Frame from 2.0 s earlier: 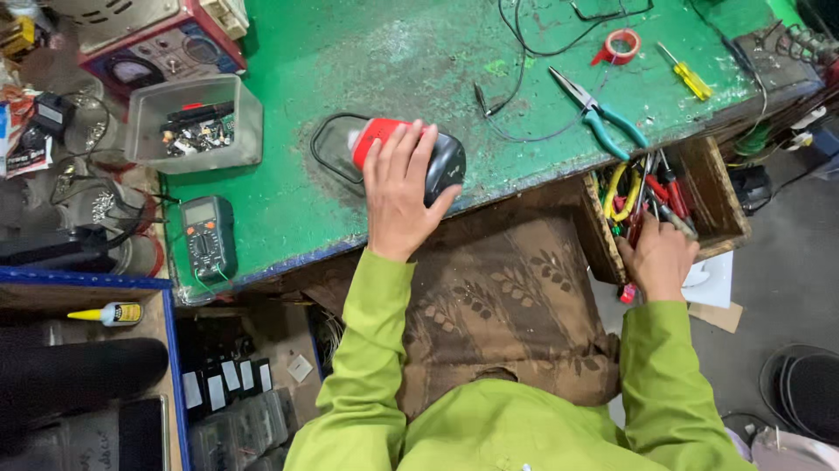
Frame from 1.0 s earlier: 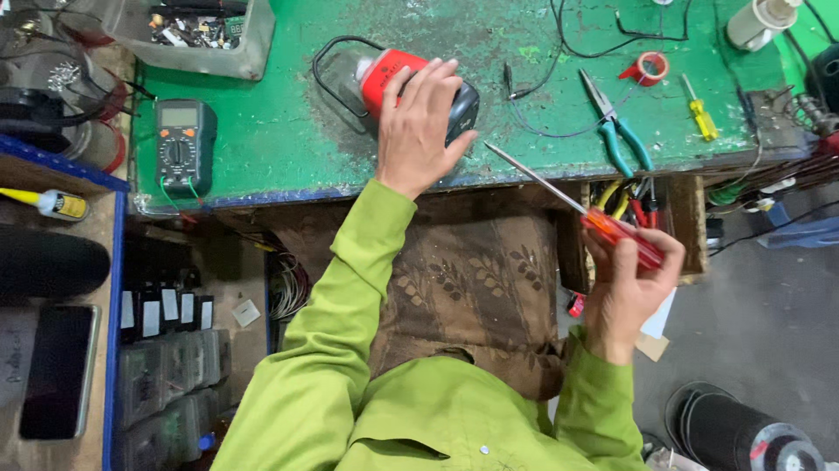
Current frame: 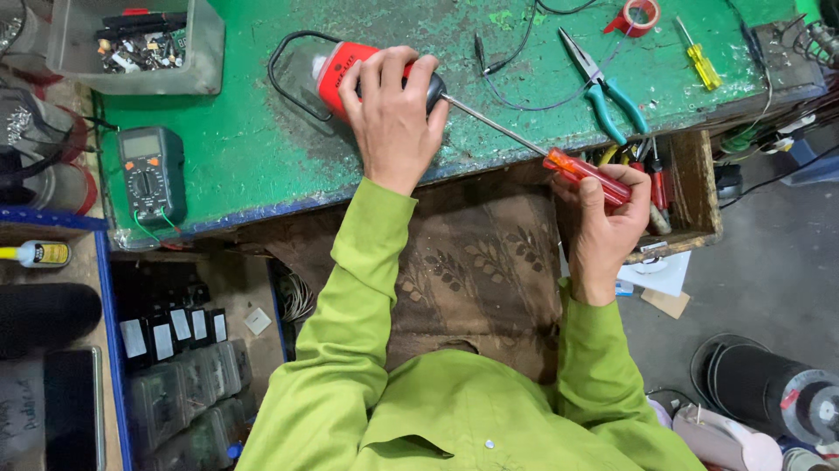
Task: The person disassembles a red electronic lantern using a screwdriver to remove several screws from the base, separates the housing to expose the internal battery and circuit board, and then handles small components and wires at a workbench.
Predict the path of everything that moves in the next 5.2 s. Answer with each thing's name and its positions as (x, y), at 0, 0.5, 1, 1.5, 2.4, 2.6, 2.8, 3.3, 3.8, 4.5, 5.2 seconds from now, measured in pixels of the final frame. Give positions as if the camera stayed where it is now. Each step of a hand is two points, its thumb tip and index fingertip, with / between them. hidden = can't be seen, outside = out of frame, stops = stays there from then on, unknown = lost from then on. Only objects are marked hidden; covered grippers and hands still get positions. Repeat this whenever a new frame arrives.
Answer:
red and black lantern: (361, 81) (363, 79) (366, 75) (368, 65) (362, 68) (365, 69) (362, 71) (363, 74) (359, 77) stops
long red-handled screwdriver: (551, 158) (550, 162) (549, 160) (537, 179) (539, 175) (547, 173) (549, 165) (552, 158) stops
left hand: (443, 98)/(430, 66) (444, 97)/(433, 65) (445, 98)/(436, 64) (446, 100)/(443, 60) (444, 98)/(442, 59) (449, 101)/(446, 64) (445, 100)/(444, 62) (449, 99)/(452, 92) stops
right hand: (591, 176)/(605, 174) (590, 182)/(603, 178) (580, 183)/(588, 174) (585, 191)/(554, 187) (589, 178)/(547, 171) (551, 208)/(551, 159) (551, 207)/(569, 155) (620, 169)/(605, 165) (589, 175)/(582, 165) (584, 179)/(594, 154) (585, 176)/(587, 163)

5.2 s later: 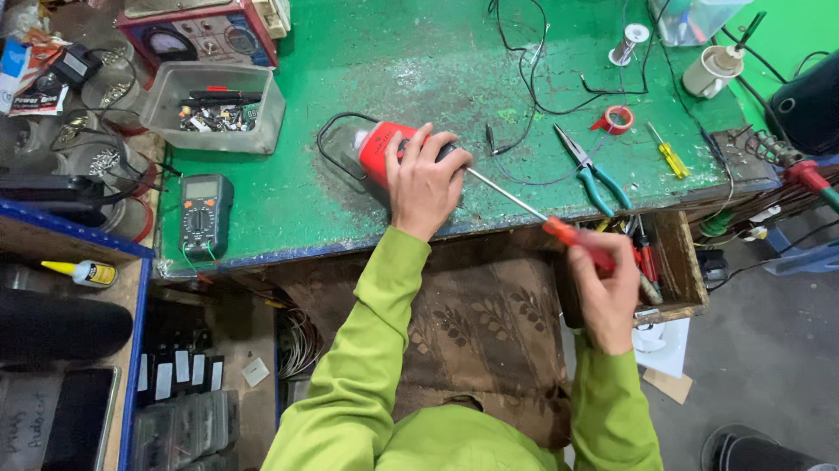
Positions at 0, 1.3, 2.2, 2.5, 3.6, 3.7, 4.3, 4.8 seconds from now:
long red-handled screwdriver: (549, 224) (552, 225) (551, 223) (553, 226) (536, 247) (536, 246) (594, 253) (568, 263)
left hand: (462, 167)/(467, 165) (455, 171)/(465, 165) (461, 169)/(469, 161) (461, 165)/(470, 161) (482, 176)/(476, 181) (486, 179)/(480, 186) (538, 186)/(535, 193) (472, 199)/(483, 175)
right hand: (580, 243)/(582, 233) (568, 252)/(594, 229) (577, 248)/(598, 222) (573, 255)/(583, 247) (554, 276)/(560, 276) (552, 275)/(557, 275) (601, 287)/(612, 283) (600, 293)/(606, 287)

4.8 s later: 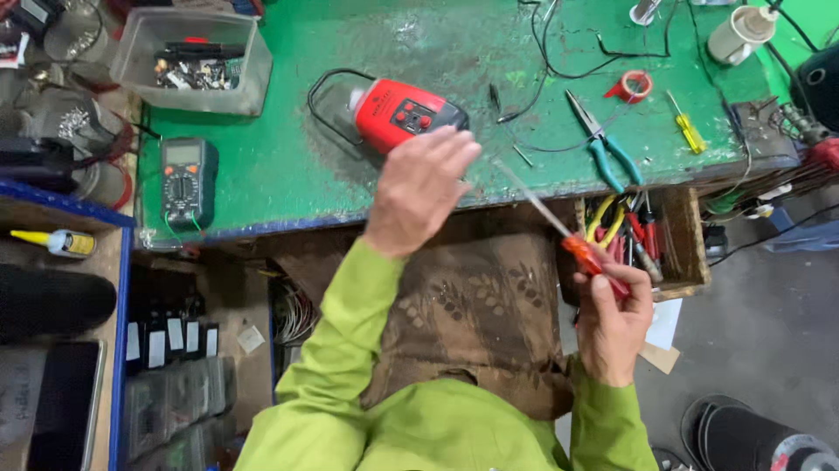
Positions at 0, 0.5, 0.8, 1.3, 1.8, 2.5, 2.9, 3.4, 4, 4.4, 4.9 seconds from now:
long red-handled screwdriver: (570, 239) (533, 241) (530, 237) (534, 230) (530, 233) (539, 226) (529, 232) (524, 233) (521, 235) (524, 235) (534, 225)
left hand: (473, 170)/(485, 143) (465, 191)/(430, 119) (454, 173)/(425, 119) (449, 172)/(422, 119) (459, 188)/(472, 97) (464, 189)/(467, 101) (454, 179)/(426, 98) (448, 180)/(426, 91) (427, 192)/(456, 104) (433, 194)/(451, 104) (448, 184)/(453, 109)
right hand: (602, 272)/(609, 265) (564, 275)/(573, 264) (562, 272)/(570, 260) (573, 249)/(570, 244) (566, 258)/(546, 231) (556, 254)/(554, 218) (538, 253)/(540, 222) (536, 248)/(534, 223) (548, 250)/(538, 233) (531, 256)/(568, 220) (575, 244)/(571, 237)

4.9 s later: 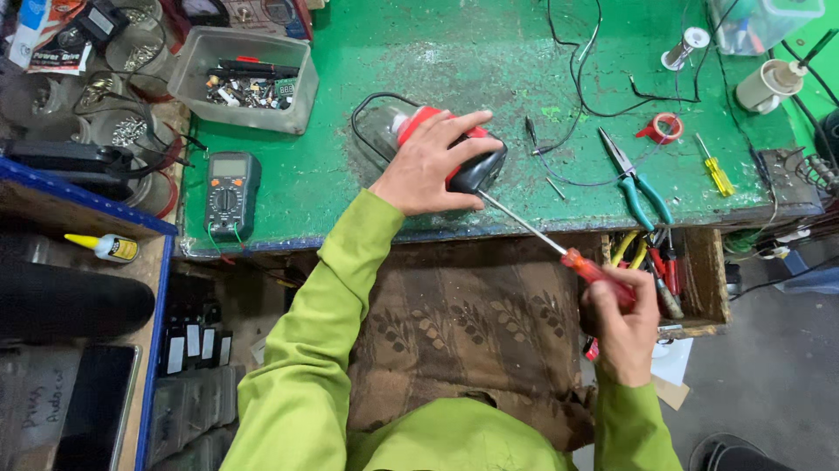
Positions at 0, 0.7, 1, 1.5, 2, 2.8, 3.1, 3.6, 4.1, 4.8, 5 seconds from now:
red and black lantern: (430, 144) (434, 151) (433, 152) (431, 150) (432, 151) (436, 154) (443, 151) (450, 153) (459, 154) stops
long red-handled screwdriver: (569, 256) (575, 257) (576, 253) (572, 252) (581, 251) (586, 258) (587, 282) (523, 303) (506, 310) stops
left hand: (490, 213)/(502, 143) (489, 202)/(486, 191) (487, 202)/(487, 191) (485, 200)/(506, 175) (493, 203)/(510, 156) (484, 202)/(490, 197) (492, 181)/(489, 188) (483, 192)/(487, 196) (512, 182)/(509, 190) (555, 225)/(546, 232) (560, 208)/(559, 215)
right hand: (611, 278)/(606, 271) (608, 279)/(605, 265) (610, 277)/(610, 261) (621, 274)/(626, 247) (607, 275)/(609, 275) (609, 286)/(614, 298) (613, 308)/(619, 319) (555, 331)/(552, 330) (534, 329)/(533, 333) (531, 327)/(528, 325) (534, 329)/(533, 333)

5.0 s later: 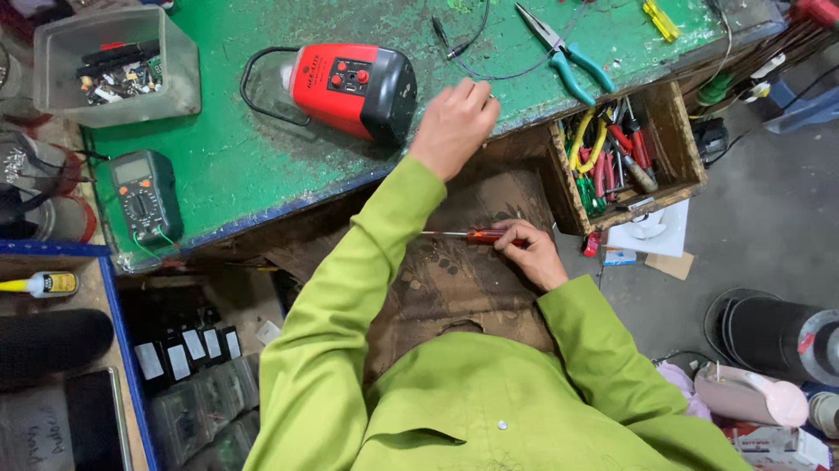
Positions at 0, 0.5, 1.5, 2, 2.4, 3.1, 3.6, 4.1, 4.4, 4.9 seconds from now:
long red-handled screwdriver: (471, 235) (468, 236) (500, 183) (499, 183) (498, 180) (493, 194) (497, 192) (499, 180) stops
left hand: (481, 114)/(481, 122) (388, 159)/(413, 31) (364, 166)/(406, 68) (366, 166)/(407, 68) (369, 166)/(410, 66) (370, 165)/(411, 63) (369, 163)/(413, 67) (369, 162)/(412, 65) (368, 164)/(413, 63) (365, 161)/(405, 57)
right hand: (502, 247)/(500, 251) (502, 246)/(499, 249) (532, 203)/(539, 188) (533, 202)/(537, 186) (533, 190)/(534, 178) (527, 209)/(515, 186) (518, 211)/(511, 195) (543, 175)/(524, 173) (525, 199)/(522, 198) (519, 204)/(524, 187)

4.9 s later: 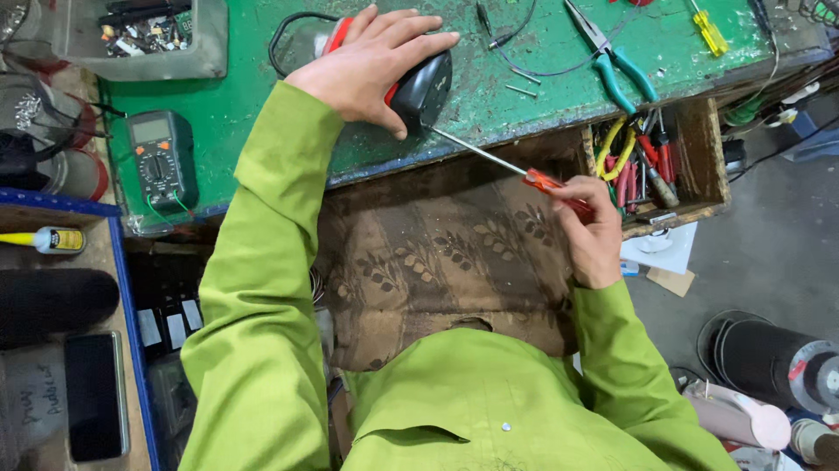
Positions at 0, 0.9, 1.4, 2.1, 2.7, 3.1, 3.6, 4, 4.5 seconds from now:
long red-handled screwdriver: (530, 177) (530, 171) (533, 169) (534, 168) (532, 174) (533, 169) (526, 179) (563, 184) (571, 181)
left hand: (393, 143)/(450, 37) (397, 147)/(454, 37) (395, 146)/(450, 38) (395, 148)/(450, 40) (392, 148)/(447, 39) (428, 148)/(467, 76) (448, 122)/(444, 121) (451, 115)/(448, 114) (454, 112)/(447, 116)
right hand: (549, 203)/(555, 187) (553, 195)/(581, 158) (561, 189)/(561, 178) (565, 191)/(568, 200) (563, 207)/(559, 211) (556, 197)/(579, 156) (569, 190)/(565, 173) (576, 209)/(584, 218) (591, 209)/(598, 217)

